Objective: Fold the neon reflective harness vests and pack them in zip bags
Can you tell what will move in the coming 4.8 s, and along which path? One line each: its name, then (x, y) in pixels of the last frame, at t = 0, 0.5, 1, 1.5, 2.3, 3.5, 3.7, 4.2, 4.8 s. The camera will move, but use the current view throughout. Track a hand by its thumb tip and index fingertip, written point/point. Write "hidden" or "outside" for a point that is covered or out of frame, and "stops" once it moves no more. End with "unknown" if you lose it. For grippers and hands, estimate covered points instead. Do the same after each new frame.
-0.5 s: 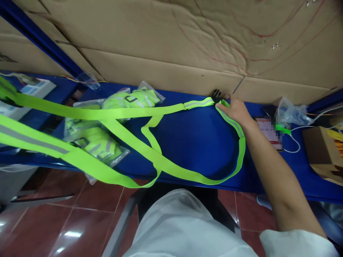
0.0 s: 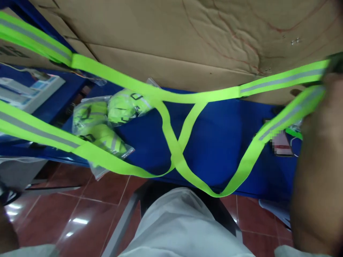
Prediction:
neon reflective harness vest with black buckle: (169, 136) (192, 134) (200, 143) (196, 142) (196, 143) (193, 145) (193, 146) (192, 147) (195, 151)

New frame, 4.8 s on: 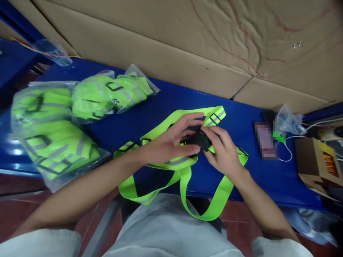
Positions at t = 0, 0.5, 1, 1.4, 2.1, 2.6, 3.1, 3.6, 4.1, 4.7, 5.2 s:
neon reflective harness vest with black buckle: (186, 160) (187, 159) (196, 164) (218, 162) (212, 158) (208, 154) (206, 154) (209, 151) (213, 150) (208, 140) (211, 147)
left hand: (200, 156)/(206, 118) (195, 157)/(207, 120) (206, 167)/(219, 120) (217, 146)/(225, 117) (212, 128)/(202, 109) (204, 128)/(214, 115) (196, 128)/(211, 117) (212, 135)/(205, 123) (218, 139)/(212, 142) (200, 118)/(195, 120) (214, 132)/(206, 122)
right hand: (205, 146)/(201, 128) (216, 142)/(223, 120) (213, 144)/(214, 118) (221, 140)/(220, 120) (210, 168)/(207, 121) (211, 148)/(200, 138) (221, 161)/(203, 148) (225, 144)/(215, 147) (235, 147)/(214, 138) (232, 140)/(236, 115) (231, 131)/(228, 119)

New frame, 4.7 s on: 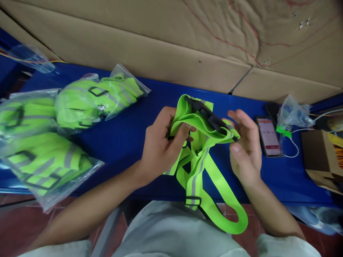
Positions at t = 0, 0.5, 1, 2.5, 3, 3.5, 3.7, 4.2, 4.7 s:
neon reflective harness vest with black buckle: (203, 146) (207, 153) (209, 164) (187, 161) (189, 160) (184, 167) (180, 163) (186, 166) (186, 163)
left hand: (191, 123)/(186, 124) (208, 137)/(200, 125) (210, 145)/(208, 124) unknown
right hand: (229, 145)/(234, 114) (229, 133)/(226, 119) (240, 133)/(225, 118) (332, 1)/(265, 72) (233, 57)/(215, 86) (223, 99)/(197, 93) (215, 128)/(214, 90) (233, 114)/(207, 118) (225, 120)/(202, 123)

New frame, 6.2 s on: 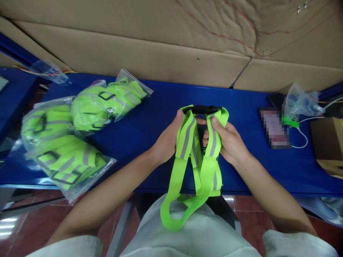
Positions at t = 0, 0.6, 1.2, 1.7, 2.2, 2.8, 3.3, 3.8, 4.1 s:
left hand: (186, 108)/(204, 125) (197, 124)/(185, 124) (187, 112)/(178, 113) (197, 122)/(181, 112) (191, 116)/(170, 106) (197, 124)/(191, 122) (196, 119)/(197, 126) (203, 131)/(202, 136) (204, 130)/(208, 140)
right hand: (213, 115)/(205, 125) (210, 122)/(206, 121) (203, 126)/(212, 109) (214, 114)/(210, 113) (218, 111)/(199, 121) (205, 125)/(201, 124) (212, 128)/(204, 122) (200, 129)/(202, 135) (203, 126)/(203, 134)

